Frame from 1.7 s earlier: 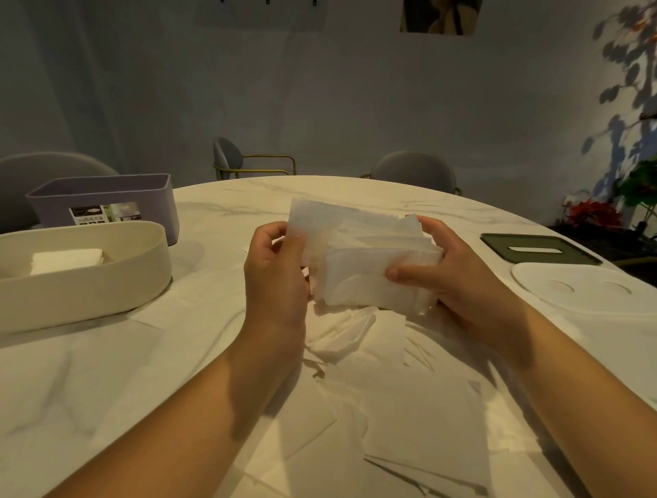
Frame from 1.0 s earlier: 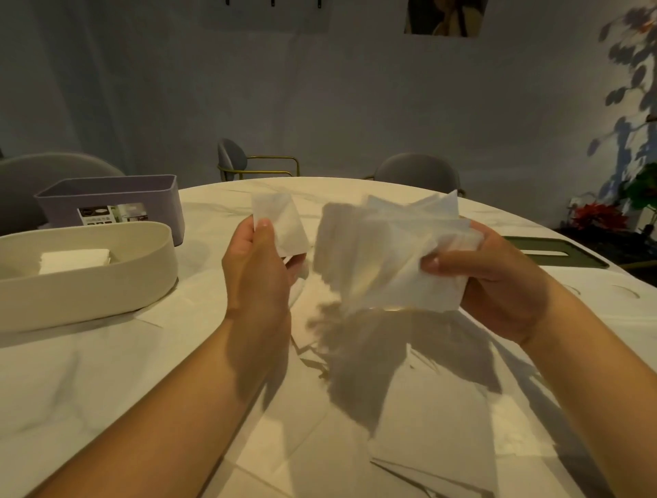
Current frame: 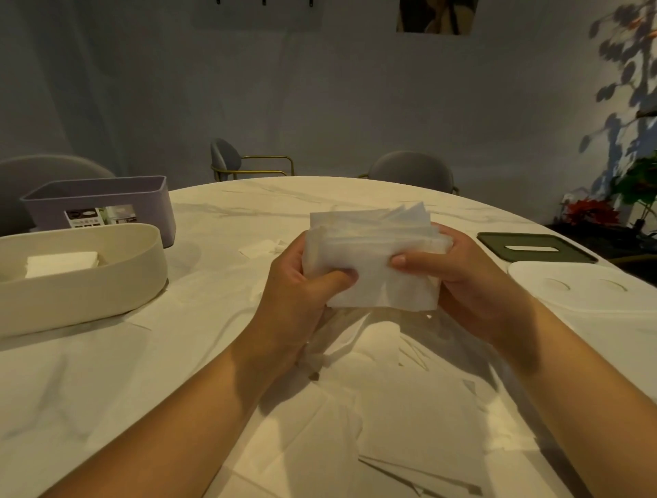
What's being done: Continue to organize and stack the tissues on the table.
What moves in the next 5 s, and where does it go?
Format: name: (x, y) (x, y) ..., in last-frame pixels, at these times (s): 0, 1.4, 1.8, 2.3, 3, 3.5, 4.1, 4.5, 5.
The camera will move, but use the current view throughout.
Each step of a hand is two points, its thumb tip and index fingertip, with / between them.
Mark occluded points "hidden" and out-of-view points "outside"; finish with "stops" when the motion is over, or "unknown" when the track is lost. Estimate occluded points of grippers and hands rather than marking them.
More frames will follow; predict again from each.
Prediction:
stack of white tissues: (374, 259) (376, 280) (379, 281) (378, 280) (376, 283) (394, 299) stops
left hand: (364, 270)/(353, 225) (367, 267)/(359, 239) (361, 267)/(351, 246) (372, 273)/(339, 205) (369, 276)/(348, 227) (380, 307)/(369, 258) (381, 295)/(357, 217) (385, 303)/(368, 263) (386, 309)/(370, 245)
right hand: (383, 263)/(372, 227) (403, 224)/(400, 223) (429, 218)/(420, 221) (424, 238)/(418, 239) (481, 233)/(488, 227) (405, 241)/(392, 236) (394, 263)/(400, 259) (450, 227)/(386, 247) (410, 256)/(373, 252)

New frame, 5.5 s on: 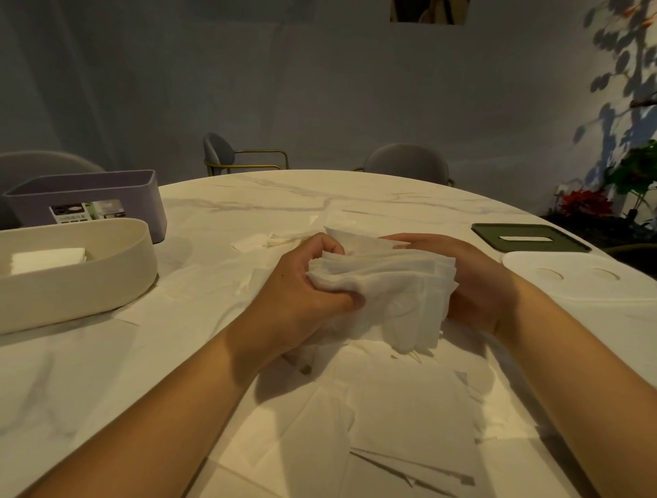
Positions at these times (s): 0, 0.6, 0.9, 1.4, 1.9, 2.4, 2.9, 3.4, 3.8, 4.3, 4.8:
stack of white tissues: (388, 294) (387, 292) (386, 292) (383, 289) (360, 262) (361, 264) (358, 265) (359, 265) (363, 264) (358, 258) (360, 264)
left hand: (374, 293)/(354, 262) (374, 282)/(344, 205) (383, 285)/(357, 251) (380, 290)/(351, 249) (355, 261)/(320, 199) (347, 240)/(331, 210) (309, 216)/(320, 221) (309, 222)/(321, 234) (314, 222)/(324, 233) (345, 254)/(309, 190) (341, 256)/(325, 209)
right hand: (399, 237)/(376, 238) (401, 253)/(388, 255) (401, 256)/(395, 254) (404, 233)/(385, 247) (386, 236)/(384, 201) (378, 240)/(379, 224) (373, 240)/(378, 221) (394, 217)/(393, 223) (399, 229)/(396, 237) (377, 258)/(381, 218) (402, 222)/(395, 225)

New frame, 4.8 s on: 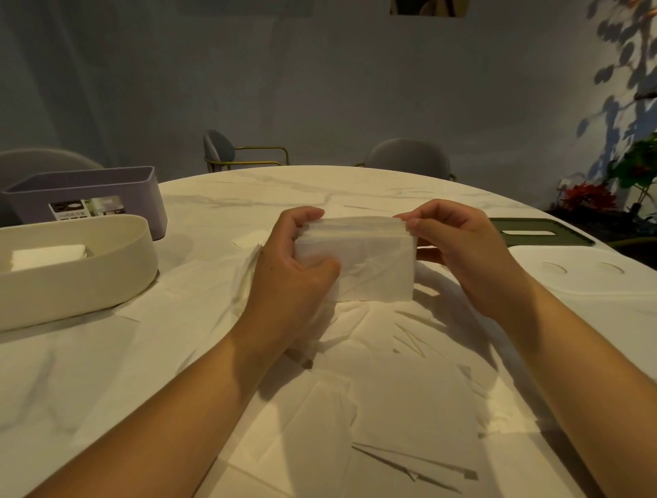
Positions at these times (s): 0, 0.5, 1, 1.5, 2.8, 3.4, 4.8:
stack of white tissues: (361, 259) (361, 258) (362, 258) (363, 258) (396, 295) (396, 295) (376, 265)
left hand: (342, 251)/(325, 203) (354, 256)/(314, 186) (348, 254)/(325, 195) (345, 252)/(322, 196) (369, 279)/(361, 220) (366, 289)/(363, 255) (367, 269)/(340, 209)
right hand: (403, 216)/(397, 220) (403, 207)/(378, 211) (409, 230)/(399, 233) (417, 223)/(410, 225) (419, 271)/(398, 259) (416, 269)/(397, 260) (397, 261)/(386, 218)

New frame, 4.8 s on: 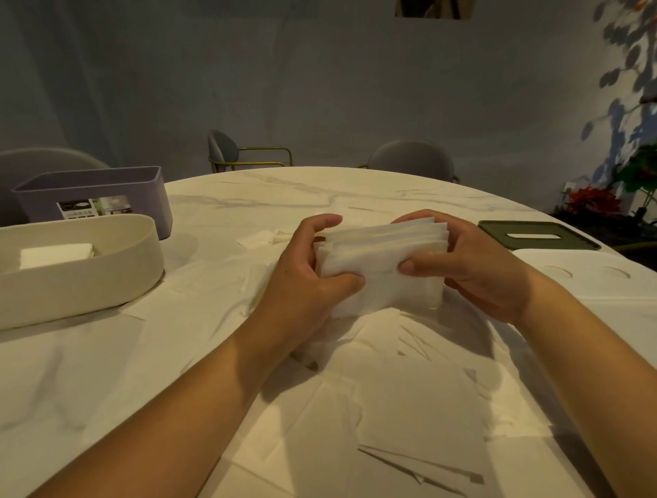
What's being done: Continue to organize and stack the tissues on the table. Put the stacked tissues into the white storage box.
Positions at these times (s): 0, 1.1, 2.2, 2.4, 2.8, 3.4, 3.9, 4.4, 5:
stack of white tissues: (382, 267) (391, 271) (109, 178) (122, 196) (128, 236) (119, 245) (113, 254) (117, 245) (117, 245)
left hand: (373, 271)/(346, 210) (403, 267)/(389, 239) outside outside outside/(28, 271) outside/(36, 283) outside/(22, 291) (198, 242)/(204, 223) (290, 255)/(285, 258)
right hand: (403, 264)/(392, 220) (402, 203)/(411, 187) (60, 153)/(82, 153) (84, 191)/(99, 172) (99, 232)/(124, 220) (94, 246)/(116, 235) (99, 252)/(120, 253) (229, 210)/(231, 214) (362, 237)/(361, 220)

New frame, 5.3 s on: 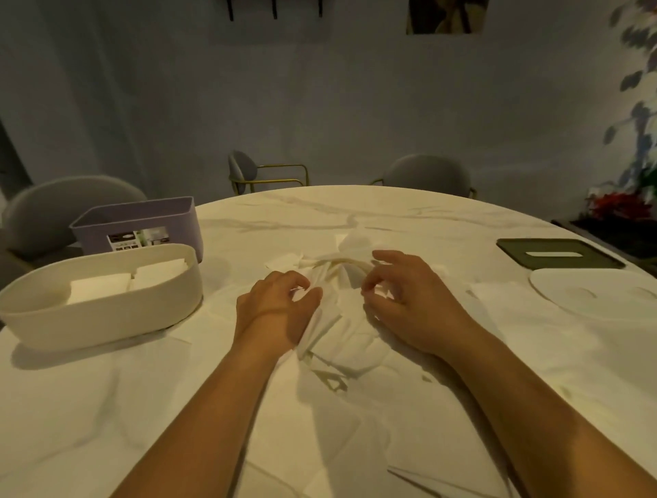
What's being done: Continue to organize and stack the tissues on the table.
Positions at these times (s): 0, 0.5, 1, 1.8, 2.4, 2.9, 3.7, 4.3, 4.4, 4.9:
small stack of white tissues: (361, 298) (405, 266) (338, 276) (244, 272) (327, 304) (331, 312) (345, 325) (347, 318) (345, 314) (264, 273)
folded white tissues: hidden hidden hidden (317, 297) (407, 239) (375, 261) (371, 283) hidden hidden hidden
left hand: (315, 281)/(311, 285) (307, 262)/(294, 246) (317, 244)/(360, 242) (205, 230)/(226, 232) (302, 238)/(331, 250) (300, 251)/(343, 259) (337, 291)/(360, 284) (323, 261)/(345, 264) (327, 266)/(341, 271) (250, 261)/(252, 251)
right hand: (363, 287)/(357, 283) (420, 250)/(440, 228) (360, 292)/(329, 286) (344, 291)/(326, 285) (416, 242)/(420, 229) (393, 239)/(362, 230) (388, 256)/(382, 257) (346, 313)/(333, 293) (343, 308)/(332, 290) (377, 269)/(371, 267)

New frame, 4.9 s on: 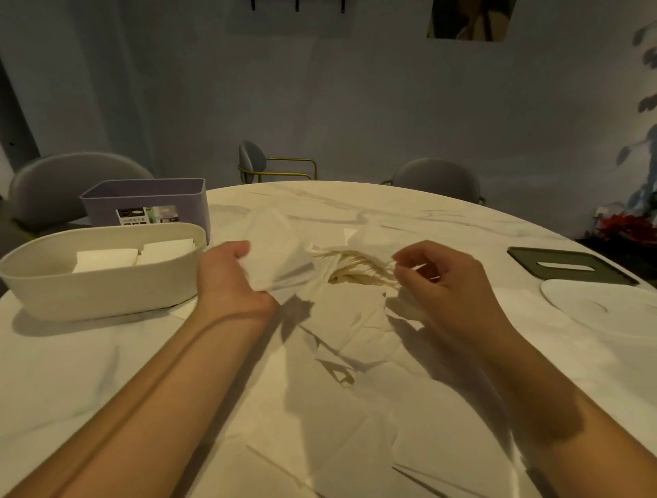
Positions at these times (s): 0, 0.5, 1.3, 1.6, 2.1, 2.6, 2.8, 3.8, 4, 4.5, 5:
small stack of white tissues: (275, 257) (266, 262) (271, 265) (270, 266) (357, 306) (346, 299) (332, 275) (280, 273) (278, 272) (313, 277) (335, 285)
white tissue: (347, 313) (347, 313) (333, 310) (353, 293) (376, 249) (340, 274) hidden hidden hidden hidden hidden
white tissue: hidden hidden hidden hidden hidden hidden hidden (346, 323) (371, 297) (432, 259) (455, 282)
left hand: (262, 243)/(266, 233) (247, 251)/(249, 236) (256, 251)/(258, 241) (254, 249)/(261, 239) (327, 238)/(354, 257) (335, 257)/(343, 263) (310, 260)/(332, 256) (264, 255)/(268, 242) (262, 256)/(267, 242) (291, 251)/(306, 248) (318, 260)/(324, 263)
right hand: (391, 262)/(386, 258) (347, 318)/(362, 273) (349, 287)/(342, 277) (367, 280)/(368, 278) (372, 269)/(401, 194) (343, 305)/(335, 292) (410, 233)/(407, 233) (363, 327)/(365, 324) (387, 292)/(385, 294) (448, 252)/(457, 237) (458, 275)/(469, 245)

